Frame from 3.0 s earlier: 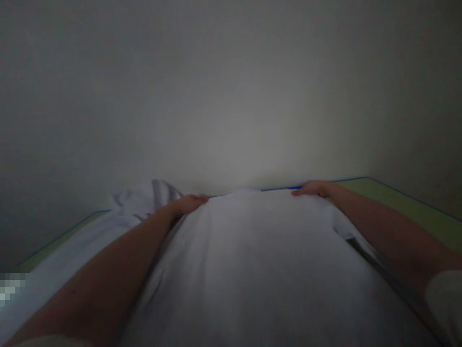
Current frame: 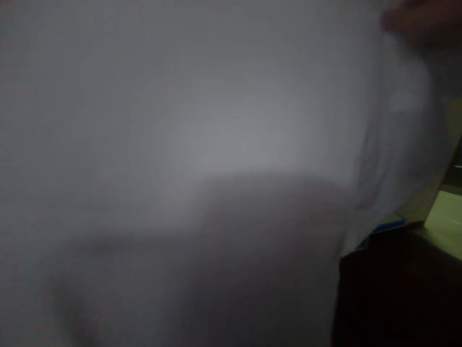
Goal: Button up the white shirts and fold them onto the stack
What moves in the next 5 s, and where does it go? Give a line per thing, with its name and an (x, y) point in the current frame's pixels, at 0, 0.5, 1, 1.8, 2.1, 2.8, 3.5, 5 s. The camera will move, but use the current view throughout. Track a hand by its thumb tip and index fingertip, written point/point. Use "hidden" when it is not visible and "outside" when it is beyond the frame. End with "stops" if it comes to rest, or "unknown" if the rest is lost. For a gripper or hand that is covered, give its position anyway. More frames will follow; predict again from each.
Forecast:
white long-sleeved shirt: hidden (261, 223) (262, 247) (280, 274) (282, 297) (263, 274) (264, 280) (261, 275)

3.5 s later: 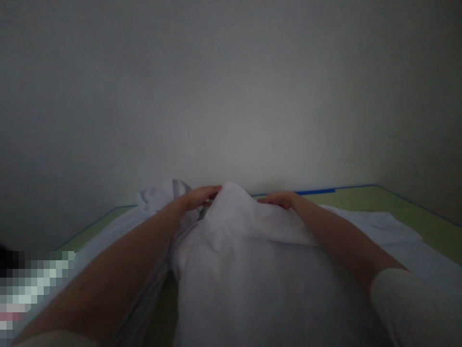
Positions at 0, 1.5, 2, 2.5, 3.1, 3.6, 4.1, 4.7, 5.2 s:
white long-sleeved shirt: (282, 272) (281, 270) (282, 271) (282, 273) (285, 274) (303, 261) (293, 264) (295, 262) (298, 289)
left hand: (220, 188)/(221, 193) (236, 180)/(238, 194) (251, 174)/(257, 175) (258, 181)/(264, 162) (234, 199)/(234, 194) (228, 201)/(227, 199) (227, 198)/(225, 196) (225, 194)/(224, 192) (215, 223)/(219, 220)
right hand: (259, 202)/(260, 209) (272, 166)/(261, 163) (271, 183)/(259, 194) unknown

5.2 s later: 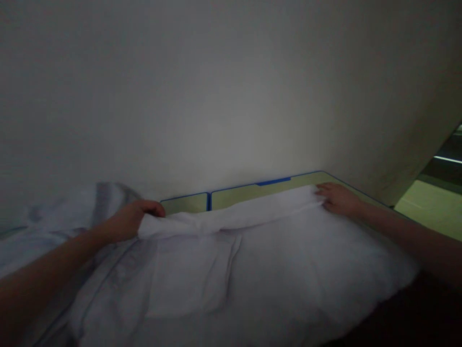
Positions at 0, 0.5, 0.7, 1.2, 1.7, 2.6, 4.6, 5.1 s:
white long-sleeved shirt: (253, 268) (246, 274) (243, 282) (250, 287) (253, 278) (253, 287) (253, 267) (256, 268)
left hand: (157, 226)/(162, 222) (158, 228)/(163, 223) (160, 227)/(163, 224) (159, 284)/(161, 277) (154, 268)/(170, 240) (191, 310)/(191, 313) unknown

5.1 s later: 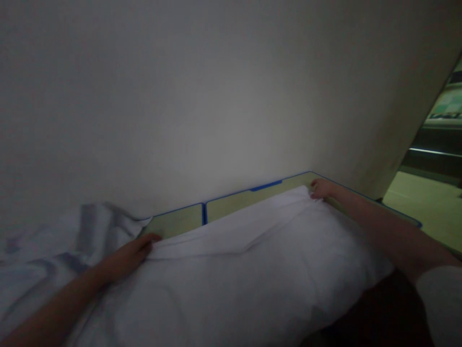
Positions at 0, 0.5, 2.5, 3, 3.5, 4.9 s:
white long-sleeved shirt: (245, 275) (251, 272) (258, 260) (253, 243) (248, 228) (256, 222)
left hand: (154, 243)/(161, 239) (192, 264)/(193, 243) outside/(160, 343) unknown
right hand: (312, 195)/(311, 185) (205, 255)/(204, 241) (401, 259)/(381, 245) unknown

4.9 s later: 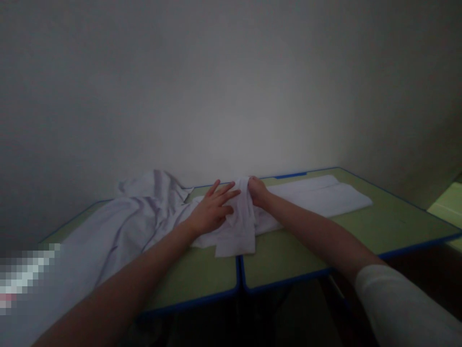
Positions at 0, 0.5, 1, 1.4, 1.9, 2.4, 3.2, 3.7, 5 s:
left hand: (226, 212)/(232, 215) (226, 229)/(229, 229) unknown
right hand: (242, 182)/(239, 181) (247, 194)/(244, 179) (239, 185)/(242, 194) (243, 185)/(244, 195) (233, 194)/(230, 190) (235, 193)/(234, 195) (239, 198)/(238, 199) (242, 203)/(240, 204) (241, 205)/(242, 205)

